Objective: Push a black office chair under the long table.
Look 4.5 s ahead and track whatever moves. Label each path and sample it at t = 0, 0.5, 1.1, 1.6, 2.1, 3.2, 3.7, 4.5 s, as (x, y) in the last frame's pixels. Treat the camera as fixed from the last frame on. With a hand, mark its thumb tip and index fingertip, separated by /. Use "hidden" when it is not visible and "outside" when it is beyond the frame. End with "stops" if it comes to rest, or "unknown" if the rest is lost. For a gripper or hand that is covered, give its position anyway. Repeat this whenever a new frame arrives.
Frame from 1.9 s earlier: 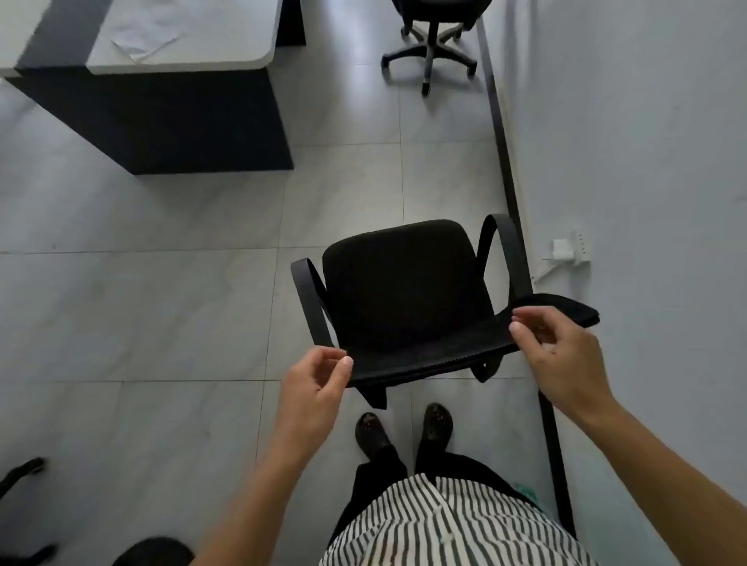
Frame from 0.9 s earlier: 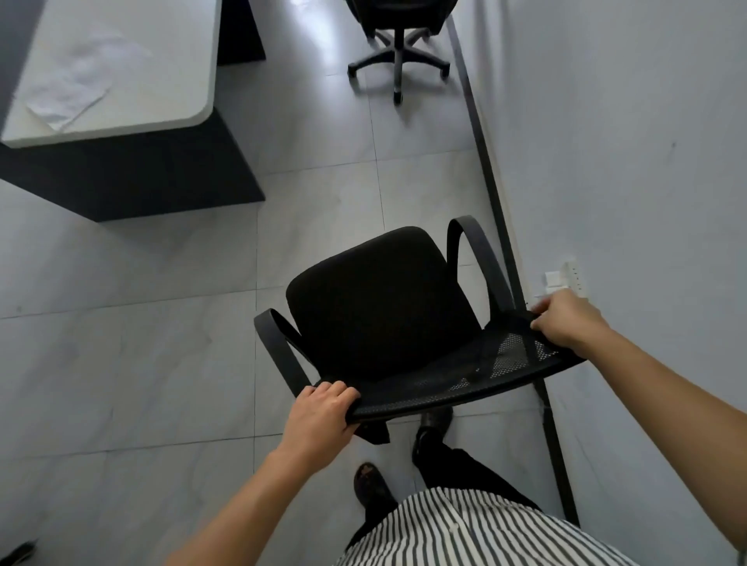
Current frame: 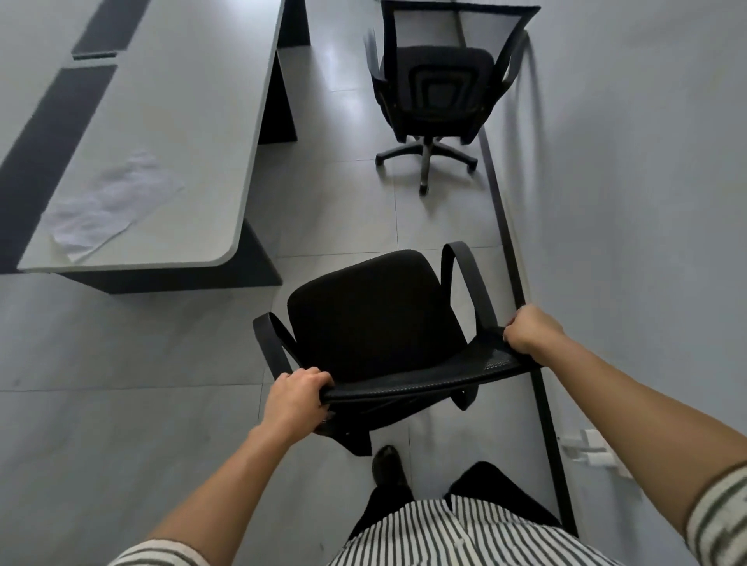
black mesh-back office chair: (385, 344) (381, 237) (354, 137) (345, 88) (335, 58) (281, 35) (278, 41) (274, 183)
left hand: (330, 398)/(338, 382) (344, 283)/(353, 275) (307, 174)/(315, 172) (318, 144)/(321, 141) (340, 112)/(341, 108) (278, 75)/(280, 80) (271, 76)/(271, 82) outside
right hand: (508, 333)/(513, 331) (482, 209)/(485, 211) (418, 101)/(423, 104) (384, 42)/(386, 46) outside outside outside outside

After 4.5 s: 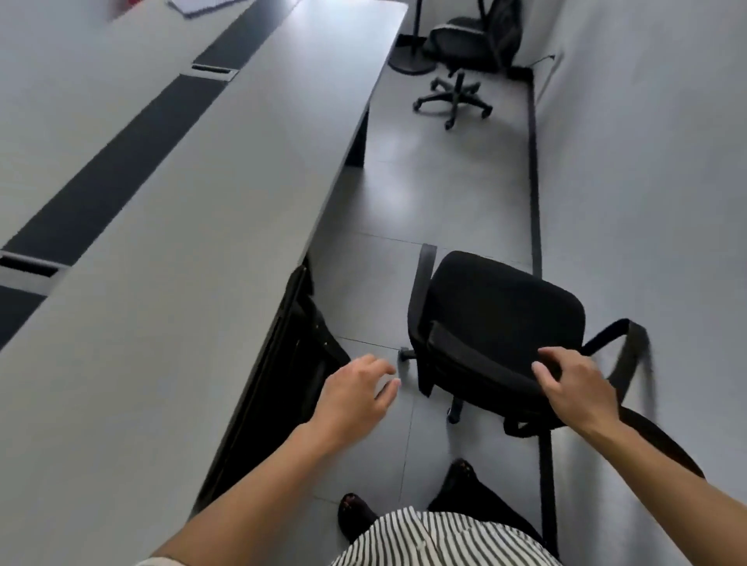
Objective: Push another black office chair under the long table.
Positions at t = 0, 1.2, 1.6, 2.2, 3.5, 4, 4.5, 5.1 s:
black mesh-back office chair: (508, 344) (490, 247) (488, 208) (474, 155) (424, 121) (409, 117) (389, 114) (400, 98)
left hand: (399, 376)/(396, 369) (491, 204)/(478, 218) (483, 153)/(474, 168) (490, 100)/(483, 116) (495, 62)/(497, 74) (471, 60)/(471, 70) (421, 78)/(420, 93) (417, 77)/(413, 94)
right hand: (534, 362)/(539, 350) (575, 208)/(576, 223) (578, 166)/(574, 183) (556, 95)/(555, 111) (457, 36)/(453, 42) (424, 36)/(421, 42) (401, 50)/(403, 57) (418, 46)/(427, 55)

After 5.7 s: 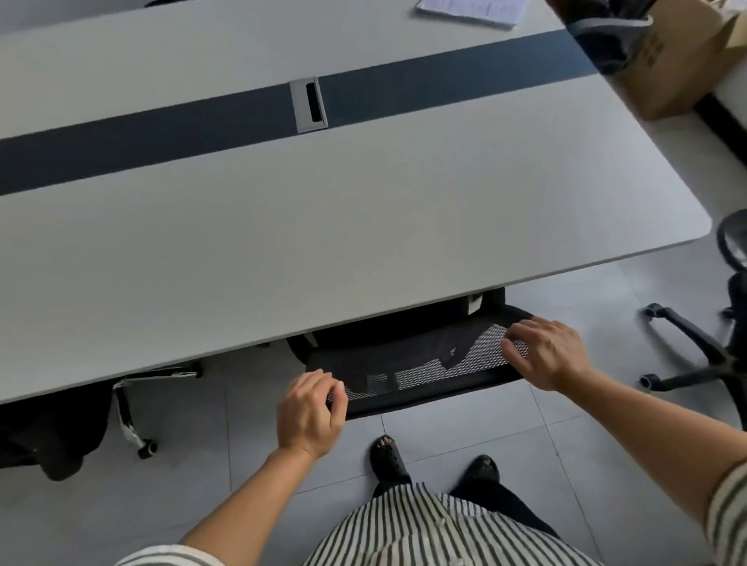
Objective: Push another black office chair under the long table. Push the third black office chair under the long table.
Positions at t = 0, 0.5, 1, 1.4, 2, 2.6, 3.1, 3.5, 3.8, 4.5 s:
black mesh-back office chair: (403, 352) (406, 346) (550, 299) stops
black mesh-back office chair: (724, 338) (724, 338) (724, 338) (724, 338) outside outside outside outside outside (718, 172)
left hand: (337, 385)/(336, 393) (419, 384)/(416, 370) (740, 471)/(722, 453) outside outside outside outside outside outside outside
right hand: (503, 339)/(513, 346) (567, 394)/(565, 380) outside outside outside outside outside outside outside outside

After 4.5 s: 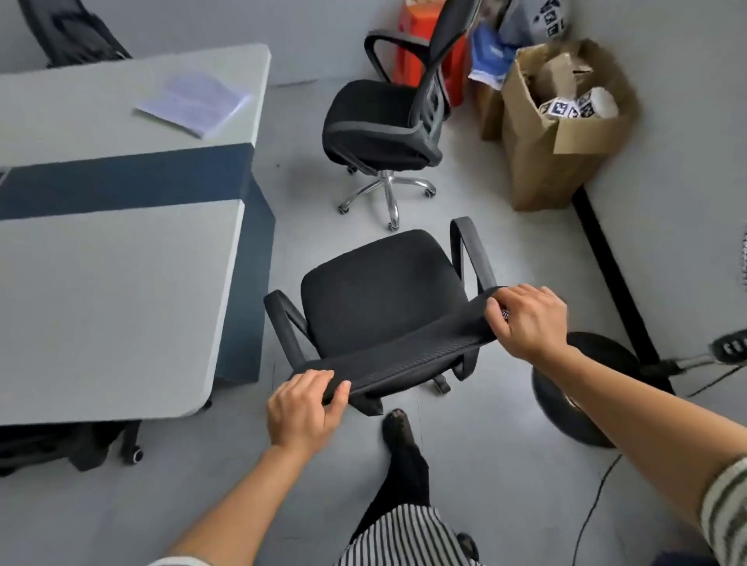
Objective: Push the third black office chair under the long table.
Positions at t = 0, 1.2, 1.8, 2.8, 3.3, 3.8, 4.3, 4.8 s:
black mesh-back office chair: (385, 317) (314, 259) (305, 252) (292, 255) stops
black mesh-back office chair: (391, 117) (391, 117) (391, 117) (391, 117) (391, 128) (367, 124) (332, 111) (322, 99)
left hand: (345, 379)/(332, 383) (304, 207)/(302, 238) (328, 150)/(337, 186) (409, 37)/(410, 46) outside/(473, 9) outside/(421, 6) outside/(355, 2) outside
right hand: (496, 296)/(506, 316) (353, 125)/(367, 135) (312, 82)/(323, 96) (441, 26)/(437, 29) outside outside outside outside

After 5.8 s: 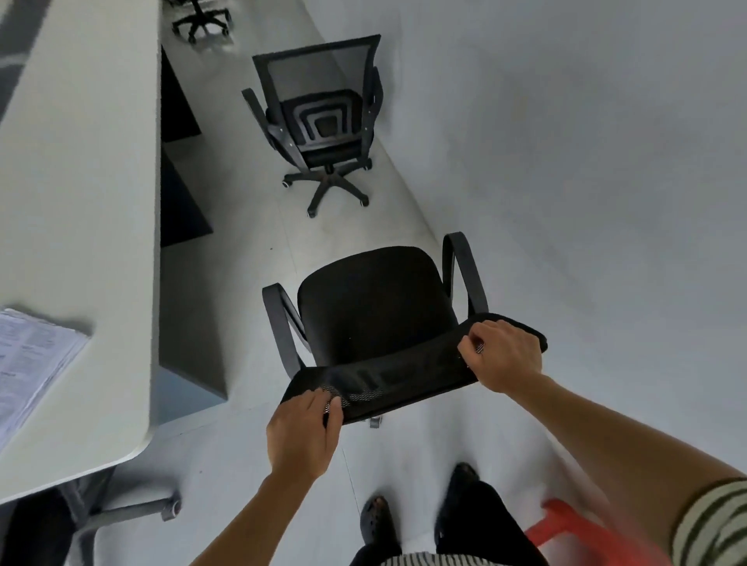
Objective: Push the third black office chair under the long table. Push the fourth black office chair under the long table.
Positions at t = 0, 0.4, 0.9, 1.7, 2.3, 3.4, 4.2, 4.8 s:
black mesh-back office chair: (383, 333) (366, 295) (310, 273) (234, 248) (214, 245) (198, 175) stops
left hand: (331, 395)/(331, 411) (372, 312)/(372, 327) (328, 246)/(332, 262) (231, 172)/(235, 183) (183, 156)/(201, 167) (184, 97)/(188, 103) (281, 30)/(277, 37) (279, 34)/(278, 46)
right hand: (465, 334)/(479, 351) (457, 232)/(468, 242) (374, 161)/(390, 168) (233, 110)/(247, 116) (174, 104)/(191, 111) (228, 85)/(225, 85) (345, 35)/(348, 39) (341, 25)/(346, 33)

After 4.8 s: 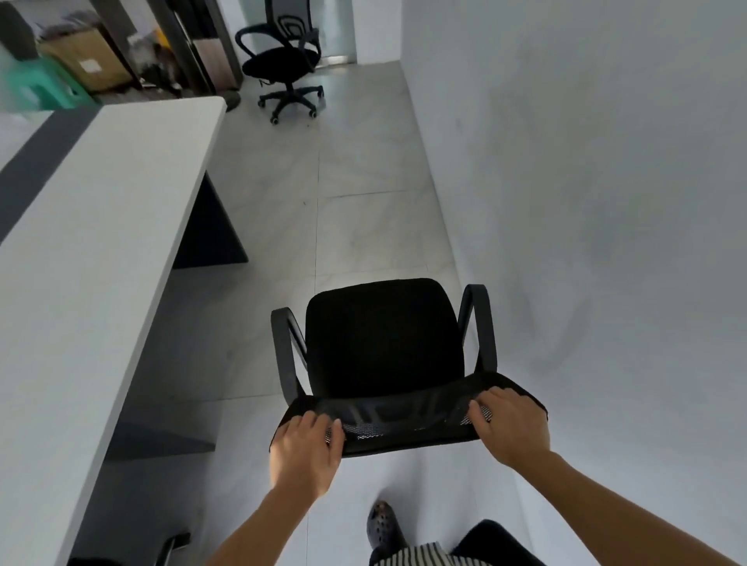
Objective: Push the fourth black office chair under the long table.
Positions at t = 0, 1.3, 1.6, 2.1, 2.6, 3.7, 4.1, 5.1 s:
black mesh-back office chair: (388, 368) (378, 245) (363, 231) (326, 235) (290, 267) (254, 285) (248, 286) (227, 278)
left hand: (335, 423)/(328, 443) (373, 209)/(373, 224) (366, 187)/(369, 199) (361, 156)/(367, 174) (326, 175)/(333, 189) (253, 179)/(270, 198) (229, 218)/(245, 230) (192, 216)/(194, 224)
right hand: (475, 403)/(482, 420) (446, 156)/(451, 161) (419, 129)/(422, 134) (352, 113)/(355, 117) (293, 129)/(292, 129) (217, 154)/(227, 162) (230, 166)/(237, 175) (225, 148)/(227, 152)

